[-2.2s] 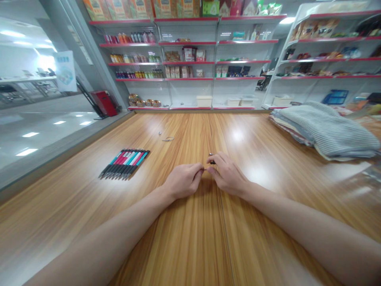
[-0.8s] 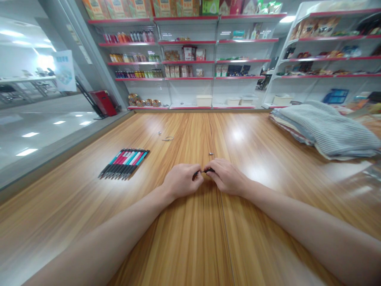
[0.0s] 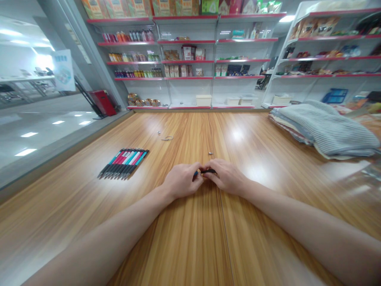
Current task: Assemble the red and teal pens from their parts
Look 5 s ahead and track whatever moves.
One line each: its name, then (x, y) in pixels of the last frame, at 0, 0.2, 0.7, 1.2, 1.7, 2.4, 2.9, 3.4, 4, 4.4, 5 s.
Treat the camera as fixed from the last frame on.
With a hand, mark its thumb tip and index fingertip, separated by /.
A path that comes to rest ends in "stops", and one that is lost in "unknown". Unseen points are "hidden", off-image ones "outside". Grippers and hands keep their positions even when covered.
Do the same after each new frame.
right hand: (206, 174)/(205, 171) (207, 174)/(204, 171) (210, 175)/(204, 172) (208, 173)/(206, 173) (209, 172)/(206, 171) (208, 171)/(207, 171) (207, 174)/(206, 170) (210, 171)/(207, 171) (210, 171)/(212, 173) (210, 171)/(213, 174) (209, 172)/(213, 177)

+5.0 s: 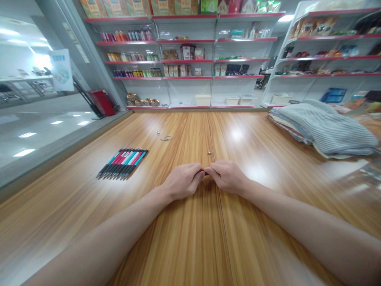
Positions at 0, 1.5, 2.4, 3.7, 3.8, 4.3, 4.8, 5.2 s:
teal pen: (199, 172) (184, 160) (196, 164) (196, 166) (196, 165) (198, 168) stops
black pen grip section: (205, 172) (187, 149) (203, 163) stops
silver pen tip: (210, 153) hidden (208, 160) (208, 165) stops
left hand: (202, 173)/(201, 177) (186, 149)/(189, 157) (201, 168)/(203, 165) (200, 169)/(204, 167) (200, 169)/(204, 167) (202, 171)/(205, 171) (202, 170)/(203, 169) (201, 169)/(203, 168)
right hand: (208, 171)/(213, 176) (211, 165)/(204, 160) (213, 163)/(207, 160) (212, 168)/(205, 166) (211, 168)/(205, 167) (210, 169)/(203, 166) (212, 169)/(205, 164) (209, 170)/(207, 167)

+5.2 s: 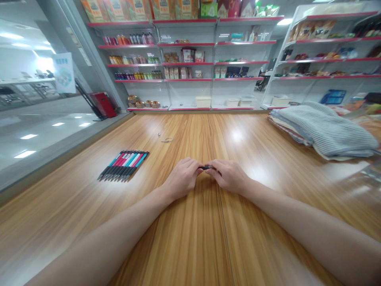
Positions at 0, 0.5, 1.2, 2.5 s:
teal pen: (199, 168) (199, 170) (195, 172) (193, 157)
left hand: (201, 170)/(203, 170) (203, 173)/(205, 172) (204, 172)/(202, 174) (197, 163)/(199, 158)
right hand: (209, 172)/(208, 169) (211, 172)/(219, 178) (212, 172)/(220, 178) (207, 169)/(215, 182)

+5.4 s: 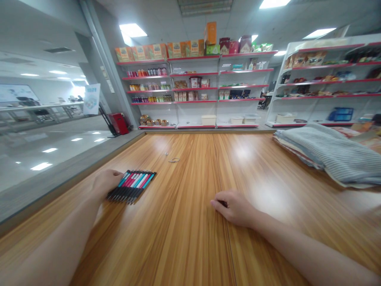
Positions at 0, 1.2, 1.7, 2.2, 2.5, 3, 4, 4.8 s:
right hand: (214, 203)/(223, 211) (209, 167)/(210, 167) (209, 167)/(210, 167) unknown

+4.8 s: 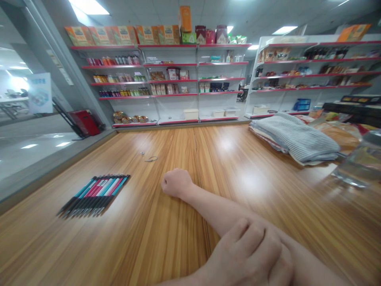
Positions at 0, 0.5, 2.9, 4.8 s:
teal pen: (117, 191) (117, 191) (159, 193) (179, 200)
left hand: (285, 263)/(281, 250) (284, 255)/(277, 257) (158, 196)/(163, 196) (178, 206)/(187, 197)
right hand: (166, 180)/(169, 182) (164, 181)/(168, 182) (196, 189)/(205, 195) unknown

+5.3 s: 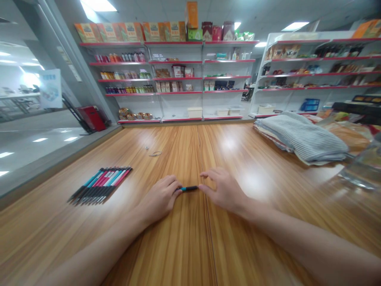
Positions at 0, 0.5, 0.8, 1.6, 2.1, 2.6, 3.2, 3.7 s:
teal pen: (183, 189) (186, 192) (186, 194) (185, 197) (187, 197) stops
left hand: (181, 190)/(183, 191) (189, 196)/(189, 195) (183, 196)/(187, 200) (185, 201)/(191, 199) (189, 200)/(190, 203) (188, 201)/(190, 204) (193, 204)/(192, 203) (190, 203)/(189, 204)
right hand: (199, 188)/(198, 183) (202, 192)/(206, 198) (201, 191)/(208, 202) (200, 192)/(205, 202) (204, 194)/(208, 205) (202, 197)/(203, 204) (201, 199)/(202, 207) (204, 194)/(198, 198)

